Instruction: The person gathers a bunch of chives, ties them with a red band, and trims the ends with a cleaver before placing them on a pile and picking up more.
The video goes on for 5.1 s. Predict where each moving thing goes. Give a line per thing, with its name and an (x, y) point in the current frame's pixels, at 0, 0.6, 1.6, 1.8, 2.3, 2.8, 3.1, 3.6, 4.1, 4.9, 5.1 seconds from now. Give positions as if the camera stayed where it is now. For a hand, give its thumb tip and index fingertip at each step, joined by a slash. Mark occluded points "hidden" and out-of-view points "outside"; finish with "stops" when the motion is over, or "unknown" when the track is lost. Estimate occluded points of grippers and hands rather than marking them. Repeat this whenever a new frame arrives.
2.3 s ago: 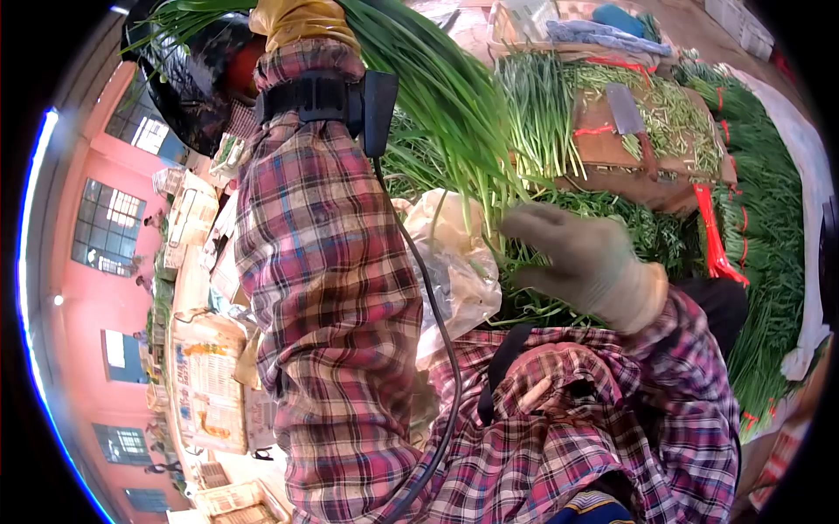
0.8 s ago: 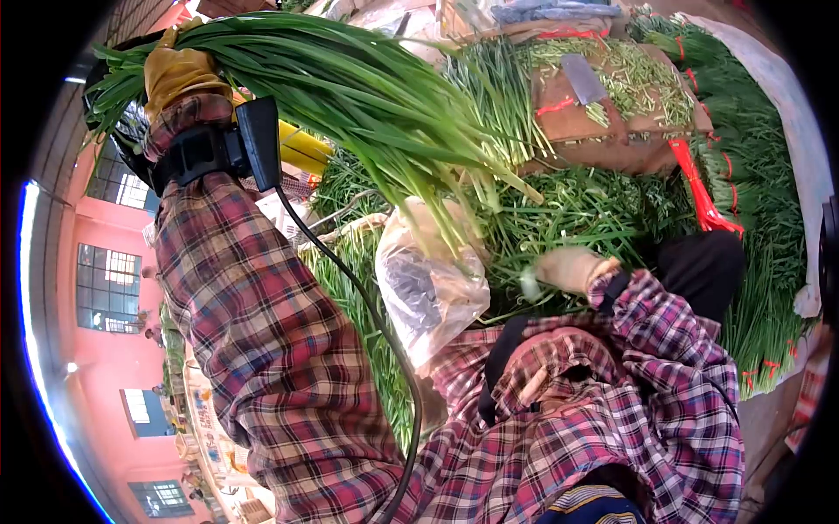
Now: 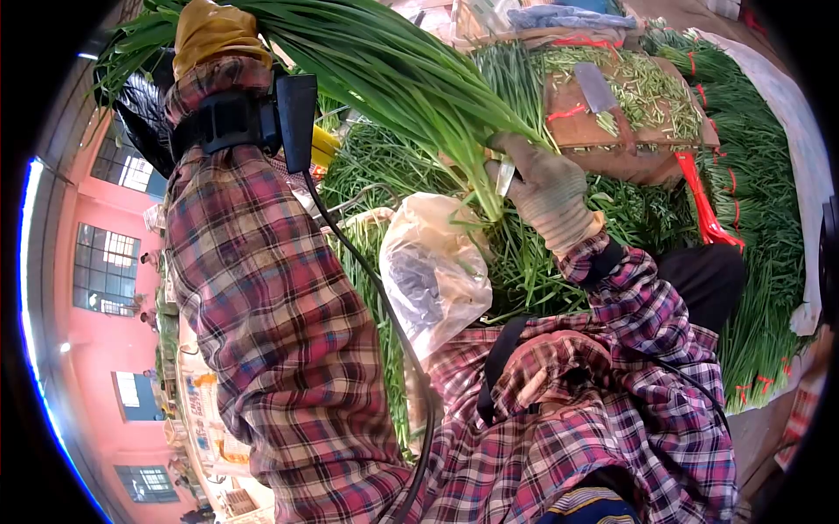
bunch of green chives: (393, 76) (403, 66) (359, 66) (361, 88) (352, 105) (356, 106) (351, 104) (350, 126) (345, 132) (335, 148) (338, 150)
left hand: outside outside (194, 8)/outside (202, 29)/(208, 16) (177, 54)/(194, 45) (179, 59)/(192, 50) (180, 72)/(189, 63) (187, 68)/(198, 58) (183, 67)/(201, 56) (186, 82)/(186, 77) (178, 73)/(184, 81)
right hand: (497, 158)/(501, 140) (483, 161)/(489, 150) (530, 243)/(525, 237) (551, 205)/(542, 159) (551, 234)/(546, 228) (600, 131)/(577, 125) (596, 186)/(600, 177) (572, 146)/(562, 142) (497, 227)/(494, 222) (578, 214)/(585, 213) (568, 162)/(568, 133)

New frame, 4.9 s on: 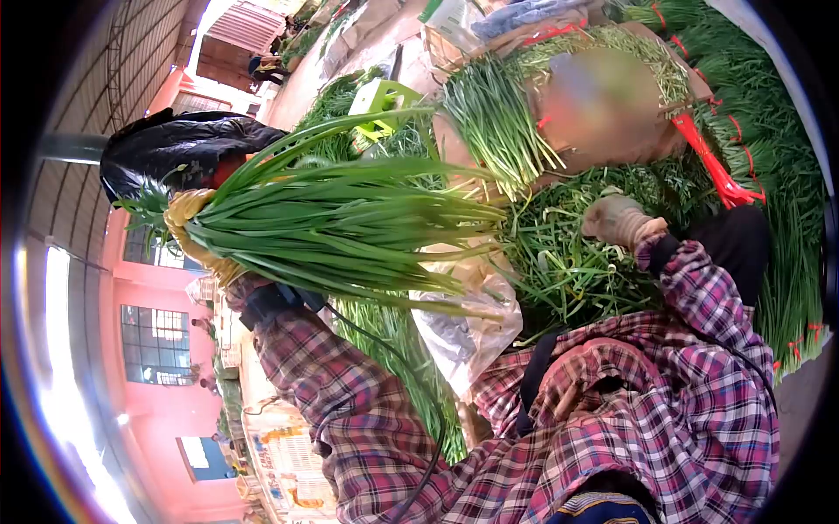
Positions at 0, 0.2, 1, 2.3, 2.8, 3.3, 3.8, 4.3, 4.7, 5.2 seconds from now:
bunch of green chives: (334, 225) (338, 227) (327, 219) (390, 127) (385, 172) (405, 173) (410, 175) (383, 218) (354, 249) (349, 326)
single long chive stalk: hidden hidden hidden hidden hidden hidden (353, 67) (586, 127) (570, 110) (604, 135)
left hand: (188, 202)/(187, 196) (178, 196)/(186, 202) (193, 176)/(200, 171) (374, 75)/(406, 57) (366, 113)/(382, 82) (409, 133)/(428, 110) (383, 127)/(387, 89) (315, 170)/(322, 152) (282, 223)/(286, 207) (263, 337)/(270, 335)
right hand: (583, 220)/(591, 216) (549, 180)/(545, 148) (493, 200)/(493, 122) (415, 159)/(370, 122) (363, 15)/(339, 4) (270, 33)/(273, 29) outside unknown

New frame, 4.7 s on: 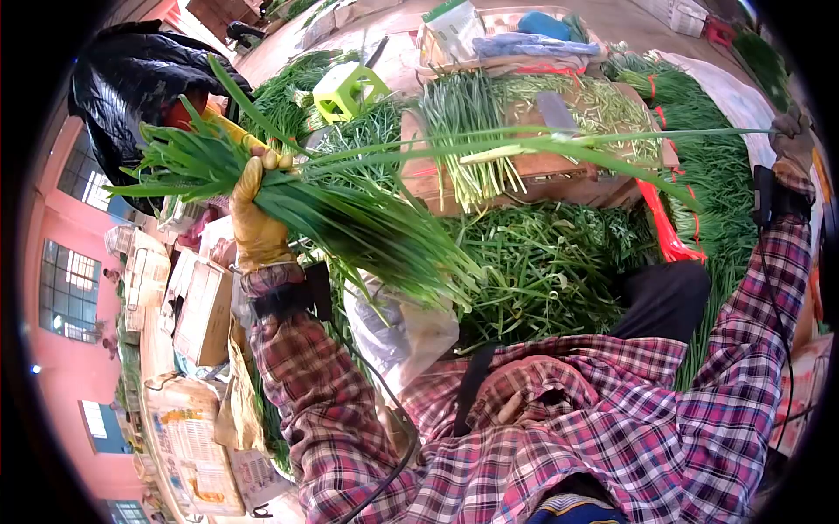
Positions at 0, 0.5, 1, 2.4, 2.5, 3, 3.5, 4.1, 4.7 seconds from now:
bunch of green chives: (321, 216) (286, 306) (232, 301) (305, 189) (316, 199) (284, 188) (291, 214) (310, 224) (319, 238)
single long chive stalk: (551, 141) (583, 172) (270, 103) hidden hidden hidden hidden hidden hidden
single long chive stalk: hidden hidden hidden hidden hidden hidden hidden (339, 141) (447, 151)
left hand: (249, 163)/(257, 147) (185, 302)/(194, 300) (201, 292)/(209, 274) (284, 128)/(279, 89) (292, 141)/(304, 88) (287, 143)/(293, 124) (274, 170)/(301, 158) (275, 172)/(289, 158) (302, 181)/(307, 169)

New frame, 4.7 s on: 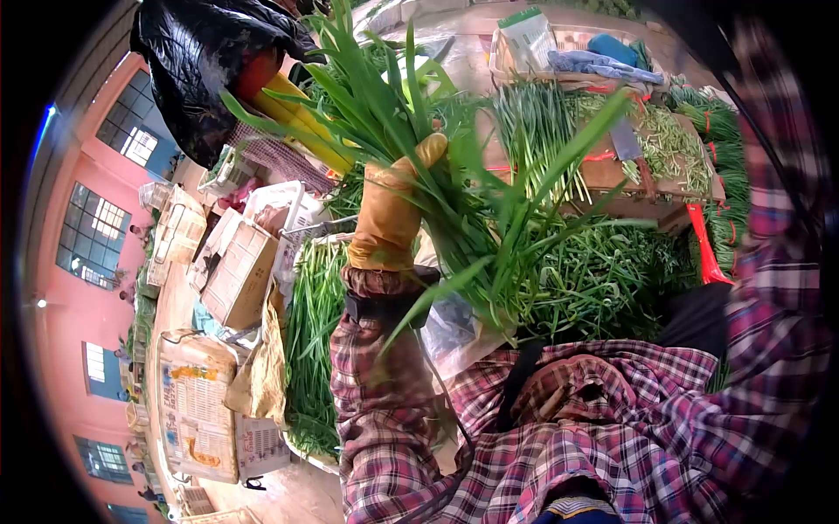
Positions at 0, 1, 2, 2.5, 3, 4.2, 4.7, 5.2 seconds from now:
bunch of green chives: (439, 196) (382, 257) (421, 309) (416, 316) (412, 341) (417, 333) (410, 339) (410, 337)
single long chive stalk: (577, 141) (525, 99) (438, 45) hidden hidden hidden hidden hidden
left hand: (438, 137)/(437, 130) (308, 226)/(313, 218) (317, 342)/(319, 331) (317, 341)/(318, 336) (303, 344)/(308, 340) (367, 361)/(354, 353) (357, 381)/(379, 371) (397, 461)/(398, 454)
right hand: (653, 36)/(634, 28) (653, 81)/(639, 67) (408, 109)/(406, 103) (402, 111)/(399, 109) (473, 302)/(454, 261) (498, 349)/(474, 292) (495, 349)/(477, 311) (497, 347)/(478, 305)

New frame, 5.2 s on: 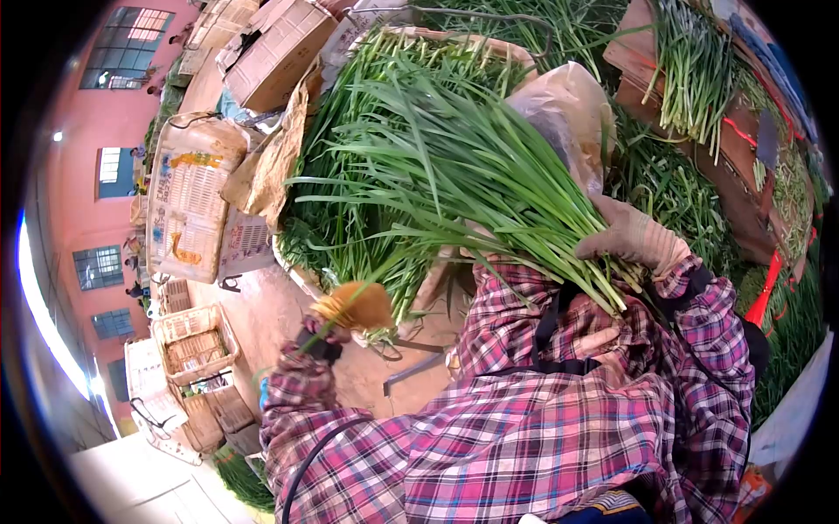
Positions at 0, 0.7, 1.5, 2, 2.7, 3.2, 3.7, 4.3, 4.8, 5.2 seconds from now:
bunch of green chives: (478, 177) (486, 171) (522, 172) (526, 155) (540, 158) (539, 152) (544, 151) (554, 137) (569, 120) (554, 110)
left hand: (388, 317)/(392, 307) (508, 214)/(491, 192) (511, 190)/(548, 196) (490, 158)/(547, 132) (523, 145)/(564, 131) (537, 144)/(570, 132) (526, 132)/(558, 117) (531, 117)/(566, 109) (541, 109)/(579, 97) (541, 106)/(553, 88)
right hand: (582, 249)/(576, 183) (578, 234)/(556, 184) (588, 222)/(570, 207) (649, 234)/(621, 219) (726, 284)/(738, 237) (690, 285)/(692, 272) (682, 281)/(662, 270) (686, 217)/(679, 205) (665, 202)/(646, 205) (762, 285)/(761, 288)

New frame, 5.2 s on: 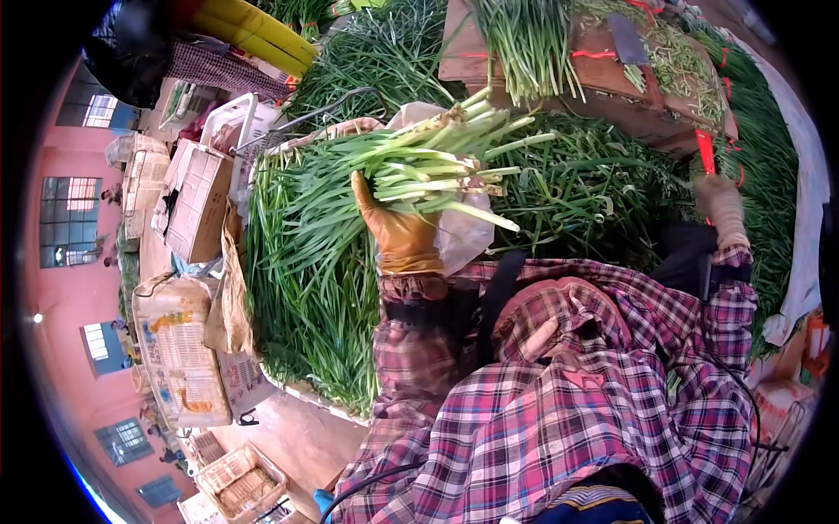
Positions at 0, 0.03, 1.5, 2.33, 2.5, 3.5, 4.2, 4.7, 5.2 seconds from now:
bunch of green chives: (383, 170) (383, 170) (376, 174) (369, 178) (358, 184) (374, 183) (381, 179) (384, 176) (370, 184)
right hand: (692, 173)/(693, 177) (691, 183)/(696, 182) (480, 254)/(471, 239) (464, 203)/(464, 195) (452, 196)/(449, 188) (486, 196)/(476, 181) (529, 190)/(521, 178) (576, 149)/(577, 145) (481, 170)/(471, 125)

